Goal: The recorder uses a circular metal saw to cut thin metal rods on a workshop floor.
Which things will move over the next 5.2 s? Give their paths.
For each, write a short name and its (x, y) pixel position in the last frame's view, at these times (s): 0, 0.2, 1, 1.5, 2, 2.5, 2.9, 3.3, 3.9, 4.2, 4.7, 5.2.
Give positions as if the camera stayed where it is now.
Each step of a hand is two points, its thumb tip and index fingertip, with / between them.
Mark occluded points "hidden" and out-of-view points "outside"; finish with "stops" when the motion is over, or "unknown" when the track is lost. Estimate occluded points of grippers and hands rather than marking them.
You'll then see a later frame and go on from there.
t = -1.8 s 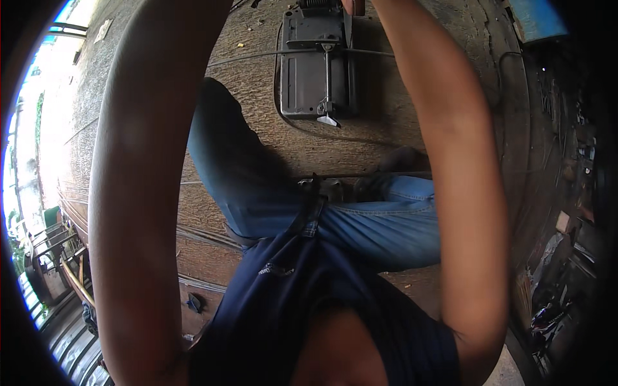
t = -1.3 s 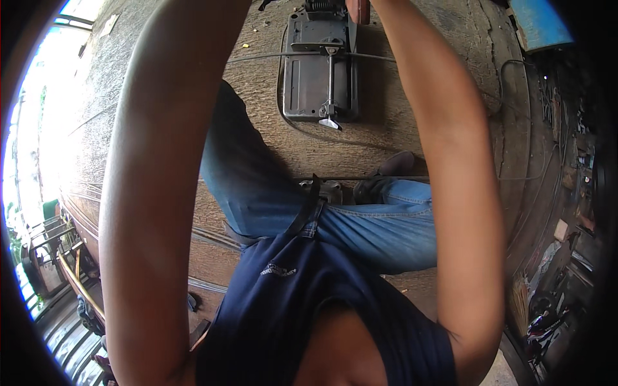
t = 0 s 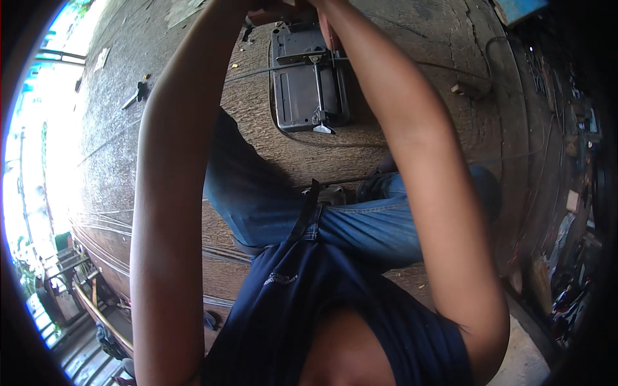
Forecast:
red circular chop saw head: (307, 15) (326, 12) (336, 24) (336, 20) (337, 19) (331, 21) (333, 22) (331, 22) (331, 23) stops
left hand: (305, 14)/outside (322, 11)/outside (299, 44)/(302, 38) (301, 36)/(310, 38) (311, 50)/(313, 50) (305, 48)/(312, 49) (308, 46)/(311, 50) (306, 47)/(310, 52) (308, 47)/(313, 52) (306, 48)/(310, 53) stops
right hand: outside outside (330, 22)/outside (334, 23)/outside (337, 33)/(357, 6) (339, 35)/(352, 9) (340, 32)/(353, 6) (333, 33)/(352, 7) (324, 36)/(351, 9) (327, 34)/(353, 8) (331, 31)/(353, 5) (335, 34)/(352, 9)

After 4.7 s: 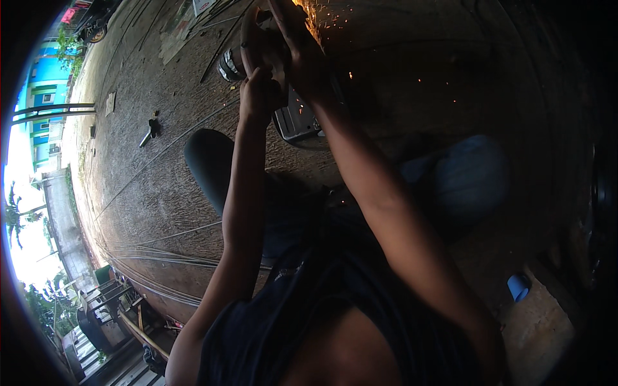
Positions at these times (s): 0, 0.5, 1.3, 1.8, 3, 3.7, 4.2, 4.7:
left hand: (266, 68)/(269, 73) (265, 68)/(269, 74) (267, 71)/(271, 76) (267, 70)/(270, 77) (272, 72)/(273, 72) (278, 75)/(274, 73) (282, 80)/(276, 75) (281, 80)/(276, 74)

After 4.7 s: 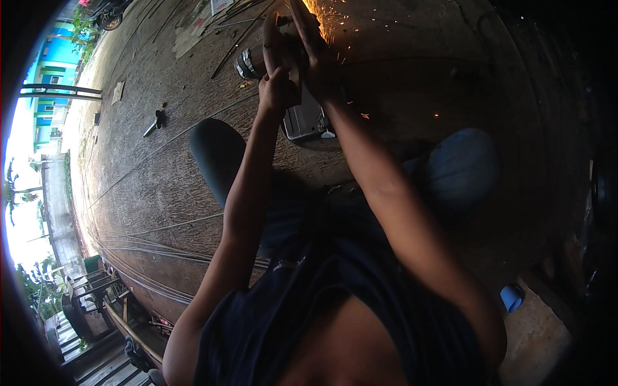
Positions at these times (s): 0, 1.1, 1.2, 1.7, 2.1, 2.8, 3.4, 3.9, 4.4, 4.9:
red circular chop saw head: (292, 41) (287, 38) (291, 31) (298, 32) (282, 35) (290, 23) (295, 26) (299, 24) stops
left hand: (294, 78)/(290, 72) (289, 67)/(288, 66) (287, 63)/(279, 57) (268, 2)/outside outside (241, 24)/(239, 14) (255, 10)/(255, 3) (263, 5)/outside (261, 8)/outside outside
right hand: (308, 58)/(306, 31) (300, 46)/(306, 22) (294, 36)/(297, 13) outside outside (396, 55)/(391, 47) (394, 44)/(391, 41) (395, 36)/(394, 34) (389, 41)/(390, 40) (386, 39)/(387, 39)

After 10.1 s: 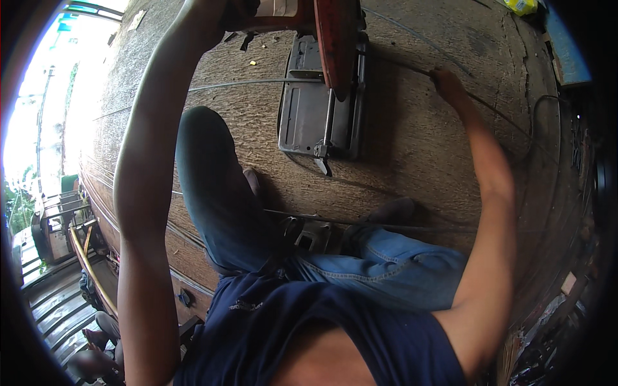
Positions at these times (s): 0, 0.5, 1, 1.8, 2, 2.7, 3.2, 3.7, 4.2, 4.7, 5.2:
red circular chop saw head: (330, 35) (330, 35) (327, 16) (349, 18) (368, 29) (359, 38) (358, 36) (358, 33) (350, 30) (342, 28) (376, 24)
metal vise crank handle: (323, 166) (323, 166) (323, 166) (323, 166) (326, 167) (322, 163) (322, 167) (321, 167) (315, 167) (316, 165) (341, 169)
left hand: (296, 3)/outside (294, 5)/outside outside outside outside outside outside outside outside outside outside
right hand: (434, 77)/(432, 76) (433, 80)/(431, 79) (441, 74)/(439, 74) (375, 139)/(377, 155) (337, 162)/(327, 173) (338, 155)/(330, 156) (339, 153)/(336, 154) (322, 162)/(336, 157) (303, 170)/(300, 170) (314, 166)/(313, 173) (318, 167)/(321, 171)

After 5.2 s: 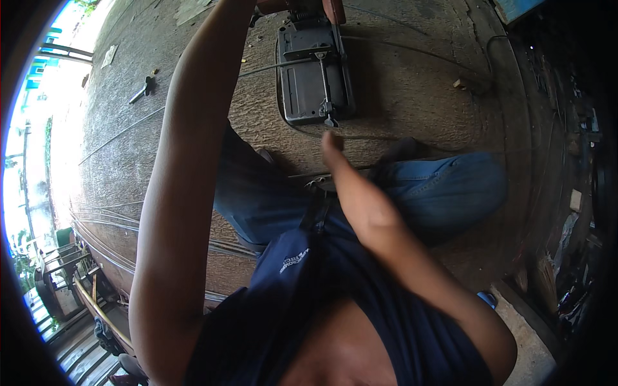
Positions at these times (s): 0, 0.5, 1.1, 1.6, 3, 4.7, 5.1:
red circular chop saw head: (323, 9) (305, 14) (301, 14) (308, 11) (302, 16) stops
thin metal rod: (248, 73) (248, 73) (248, 73) (248, 73) (190, 106) (175, 112) (175, 112)
long thin metal rod: (317, 175) (317, 175) (317, 175) (317, 175) (317, 175) (337, 158) (340, 145)
metal vise crank handle: (331, 123) (320, 125) (315, 125) (323, 124) (326, 143) (321, 129) (321, 129)
left hand: outside outside outside outside (198, 102)/(198, 95) (272, 167)/(264, 161) (260, 163)/(246, 158)
right hand: (310, 137)/(313, 142) (325, 135)/(326, 139) (325, 122)/(327, 128) (322, 131)/(320, 136) (329, 130)/(323, 135) (416, 154)/(419, 147) (410, 143)/(419, 136)

